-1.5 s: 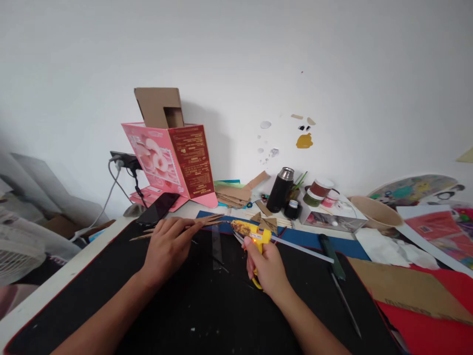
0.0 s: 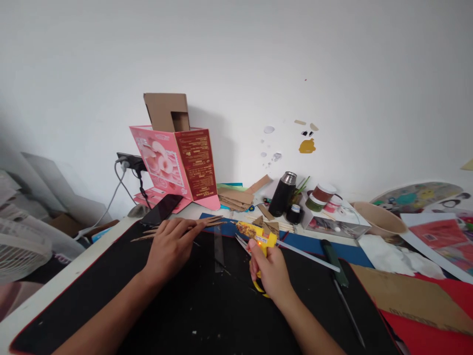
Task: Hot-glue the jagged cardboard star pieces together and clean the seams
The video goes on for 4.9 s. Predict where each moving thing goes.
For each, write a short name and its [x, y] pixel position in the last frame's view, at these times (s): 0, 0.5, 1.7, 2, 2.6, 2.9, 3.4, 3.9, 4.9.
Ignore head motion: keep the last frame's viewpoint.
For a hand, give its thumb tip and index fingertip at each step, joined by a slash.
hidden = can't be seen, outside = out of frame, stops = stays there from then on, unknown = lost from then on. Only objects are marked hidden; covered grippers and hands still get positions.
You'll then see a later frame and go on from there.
right hand: [248, 237]/[245, 255] [243, 241]/[247, 264] [243, 241]/[251, 273] stops

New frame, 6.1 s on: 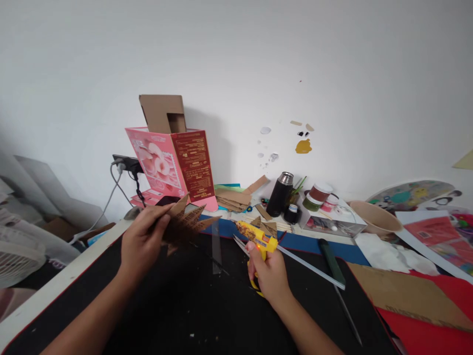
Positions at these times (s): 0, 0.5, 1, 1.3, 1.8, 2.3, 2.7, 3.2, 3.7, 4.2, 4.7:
jagged cardboard star: [183, 225] [176, 241] [194, 268] [194, 271] [194, 271] [195, 271] stops
left hand: [170, 215]/[176, 207] [183, 218]/[186, 211] [209, 237]/[211, 233] stops
right hand: [248, 240]/[249, 266] [250, 238]/[246, 256] [247, 240]/[251, 273] stops

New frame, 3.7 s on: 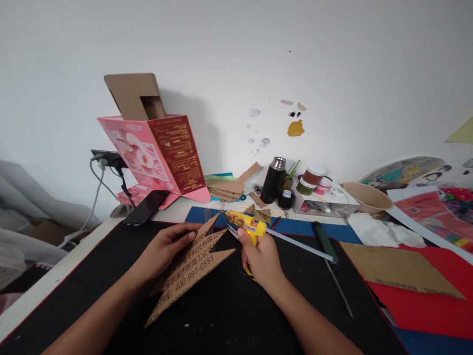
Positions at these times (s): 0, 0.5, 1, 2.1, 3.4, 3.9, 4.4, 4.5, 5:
jagged cardboard star: [188, 267] [188, 266] [188, 266] [167, 223] [186, 270] stops
yellow hot glue gun: [248, 225] [248, 226] [248, 225] [197, 273] [193, 292] stops
left hand: [202, 233]/[205, 229] [201, 231]/[205, 227] [200, 231]/[205, 227] [155, 207]/[154, 194] [192, 244]/[209, 241] stops
right hand: [238, 227]/[245, 260] [236, 229]/[244, 261] [237, 228]/[243, 258] [201, 285]/[204, 269] [232, 230]/[227, 242] [228, 235]/[229, 245] stops

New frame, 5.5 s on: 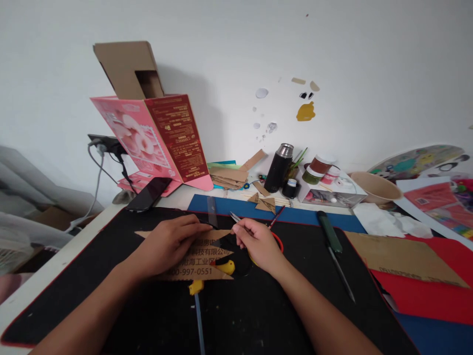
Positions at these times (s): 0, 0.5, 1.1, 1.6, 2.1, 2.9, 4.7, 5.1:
jagged cardboard star: [189, 256] [188, 251] [171, 230] [177, 227] [179, 225] [175, 221] [198, 230] [214, 205]
left hand: [193, 232]/[211, 230] [192, 227]/[209, 224] [189, 233]/[207, 218] [194, 235]/[214, 222] [196, 236]/[217, 225] [191, 233]/[211, 225] unknown
right hand: [233, 226]/[233, 235] [237, 220]/[237, 231] [236, 219]/[240, 233] [236, 224]/[238, 219] [234, 229]/[230, 228] [236, 221]/[234, 228] [236, 221]/[233, 234] [246, 212]/[243, 225]

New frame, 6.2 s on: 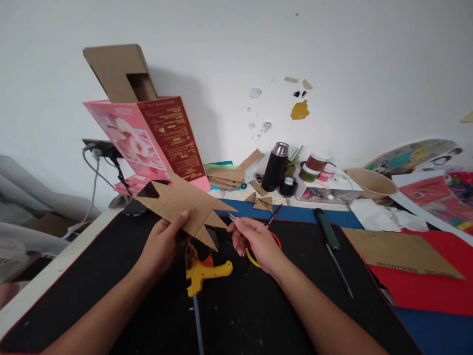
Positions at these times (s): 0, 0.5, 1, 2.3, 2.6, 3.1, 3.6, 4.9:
jagged cardboard star: [185, 206] [186, 206] [166, 197] [182, 204] [183, 204] [177, 202] [177, 202] [204, 221]
left hand: [193, 212]/[189, 217] [193, 214]/[192, 219] [173, 202]/[169, 205] [191, 210]/[190, 226] [193, 211]/[189, 225] [186, 206]/[184, 217] [185, 206]/[183, 215] [206, 227]/[208, 228]
right hand: [235, 217]/[229, 232] [237, 215]/[237, 230] [280, 192]/[283, 206] [217, 236]/[217, 249] [216, 238]/[217, 250] [225, 228]/[230, 243] [231, 221]/[237, 242] [230, 223]/[231, 236]

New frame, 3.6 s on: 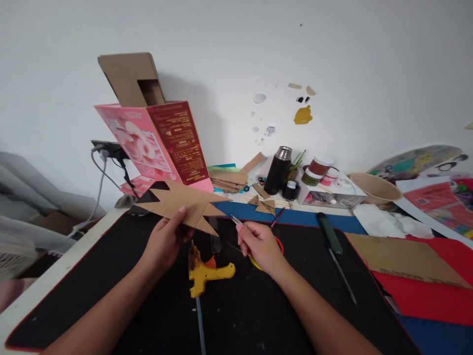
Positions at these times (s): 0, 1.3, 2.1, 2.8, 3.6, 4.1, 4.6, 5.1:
jagged cardboard star: [182, 203] [208, 223] [201, 236] [189, 213] [184, 209] stops
left hand: [191, 207]/[187, 216] [210, 228]/[212, 230] [183, 242]/[211, 213] [171, 205]/[188, 198] [168, 201]/[180, 194] [171, 204]/[184, 195] [168, 201]/[182, 196] [170, 201]/[182, 198]
right hand: [234, 223]/[240, 244] [234, 225]/[234, 238] [229, 232]/[228, 246] [238, 219]/[233, 236] [247, 213]/[248, 231] [241, 221]/[262, 231] [233, 227]/[241, 228] [229, 237]/[230, 222]

